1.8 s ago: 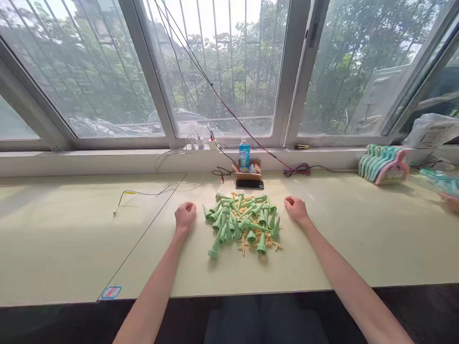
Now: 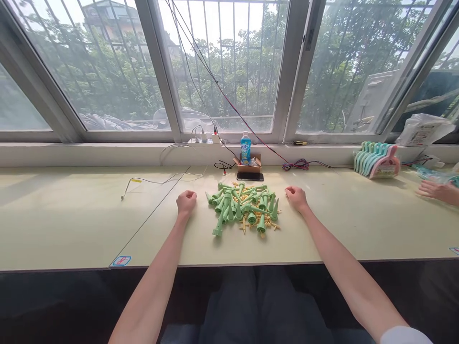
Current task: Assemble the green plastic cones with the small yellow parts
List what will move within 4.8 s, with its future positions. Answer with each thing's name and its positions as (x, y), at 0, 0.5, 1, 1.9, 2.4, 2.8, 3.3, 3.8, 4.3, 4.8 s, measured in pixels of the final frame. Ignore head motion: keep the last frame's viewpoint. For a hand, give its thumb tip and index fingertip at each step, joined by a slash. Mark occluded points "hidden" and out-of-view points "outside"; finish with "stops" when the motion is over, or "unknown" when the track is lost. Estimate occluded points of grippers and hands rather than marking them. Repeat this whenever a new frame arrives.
left hand: (195, 196)/(196, 196) (195, 194)/(197, 195) (196, 195)/(197, 195) (205, 189)/(207, 194) (235, 181)/(235, 183) (240, 186)/(237, 192) (244, 190)/(238, 198) (261, 184)/(254, 193) (257, 177)/(253, 186) (221, 211)/(219, 213)
right hand: (287, 192)/(284, 192) (287, 191)/(284, 192) (287, 191)/(284, 192) (280, 191)/(279, 193) (263, 189)/(259, 187) (264, 193)/(259, 191) (270, 198)/(263, 194) (268, 192)/(264, 194) (271, 187)/(268, 193) (293, 181)/(286, 186)

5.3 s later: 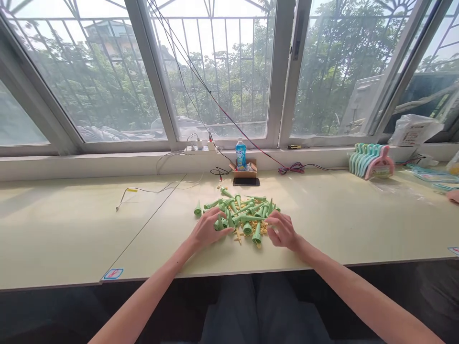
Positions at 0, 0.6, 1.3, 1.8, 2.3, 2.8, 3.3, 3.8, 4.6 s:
green plastic cone: hidden hidden hidden hidden hidden (238, 220) (260, 192) (258, 194) (240, 192)
left hand: (232, 228)/(226, 220) (235, 224)/(227, 223) (211, 194)/(217, 200) (232, 184)/(228, 195) (222, 191)/(217, 201) (211, 183)/(217, 189) (221, 183)/(226, 188) (252, 207)/(254, 197) (244, 199)/(244, 193)
right hand: (267, 226)/(264, 225) (249, 238)/(251, 237) (257, 229)/(256, 228) (244, 255)/(237, 251) (241, 236)/(242, 236) (231, 220)/(238, 226) (258, 190)/(257, 197) (255, 192)/(258, 201) (246, 219)/(250, 226)

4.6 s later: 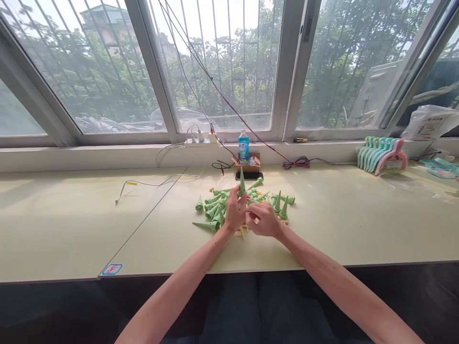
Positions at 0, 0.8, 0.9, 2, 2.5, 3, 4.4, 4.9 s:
small yellow plastic part: hidden hidden hidden (245, 226) (249, 203) (251, 195) (255, 193) (255, 193)
left hand: (247, 193)/(247, 187) (251, 193)/(249, 189) (250, 193)/(249, 190) (250, 194)/(248, 189) (248, 192)/(245, 189) (253, 195)/(249, 191) stops
right hand: (249, 214)/(252, 221) (245, 232)/(251, 234) (245, 231)/(252, 235) (249, 229)/(251, 232) (251, 205)/(253, 209) (253, 197)/(256, 201) (258, 193)/(259, 193) (257, 192)/(258, 193)

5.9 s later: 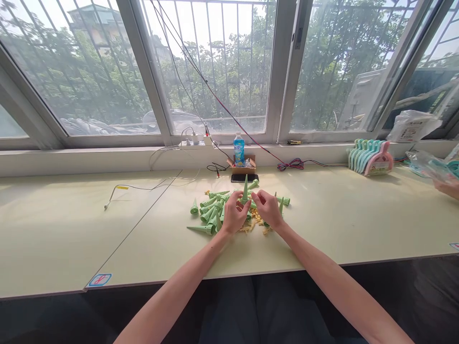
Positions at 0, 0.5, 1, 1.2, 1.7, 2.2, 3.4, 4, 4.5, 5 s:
left hand: (251, 200)/(247, 196) (251, 199)/(245, 195) (252, 201)/(248, 195) (252, 202)/(247, 192) (240, 192)/(244, 194) (248, 197)/(246, 194) (235, 191)/(244, 215) (237, 192)/(248, 214) (239, 193)/(250, 212) (245, 198)/(254, 194)

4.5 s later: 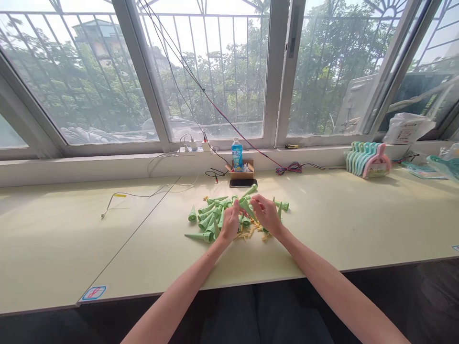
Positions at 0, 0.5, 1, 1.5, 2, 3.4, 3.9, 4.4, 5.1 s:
left hand: (237, 199)/(249, 217) (244, 204)/(253, 199) (239, 200)/(245, 205) (243, 202)/(247, 210) (247, 205)/(252, 198) (243, 201)/(245, 211) (246, 206)/(249, 200) (239, 201)/(247, 208) unknown
right hand: (252, 200)/(251, 207) (253, 198)/(256, 209) (255, 198)/(255, 206) (252, 200)/(254, 208) (253, 198)/(259, 210) (252, 199)/(252, 204) (254, 197)/(260, 210) (257, 196)/(259, 207) (249, 204)/(250, 212)

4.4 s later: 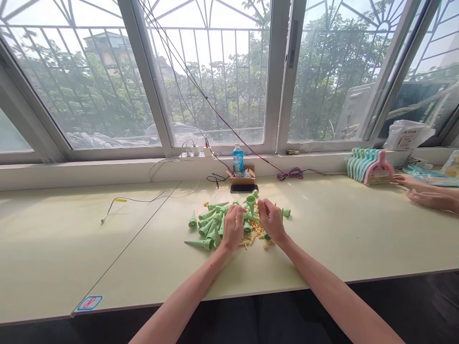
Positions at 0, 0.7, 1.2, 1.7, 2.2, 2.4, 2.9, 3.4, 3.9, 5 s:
green plastic cone: (251, 204) (242, 211) (244, 211) (246, 203) (247, 204) (250, 204) (245, 211) (247, 211) (251, 208) (244, 212)
right hand: (259, 202)/(261, 213) (251, 210)/(252, 218) (252, 209)/(251, 215) (254, 206)/(258, 217) (254, 205)/(261, 217) (256, 203)/(259, 214) (252, 209)/(254, 217) (254, 206)/(255, 215) (257, 202)/(259, 214) (251, 210)/(251, 218)

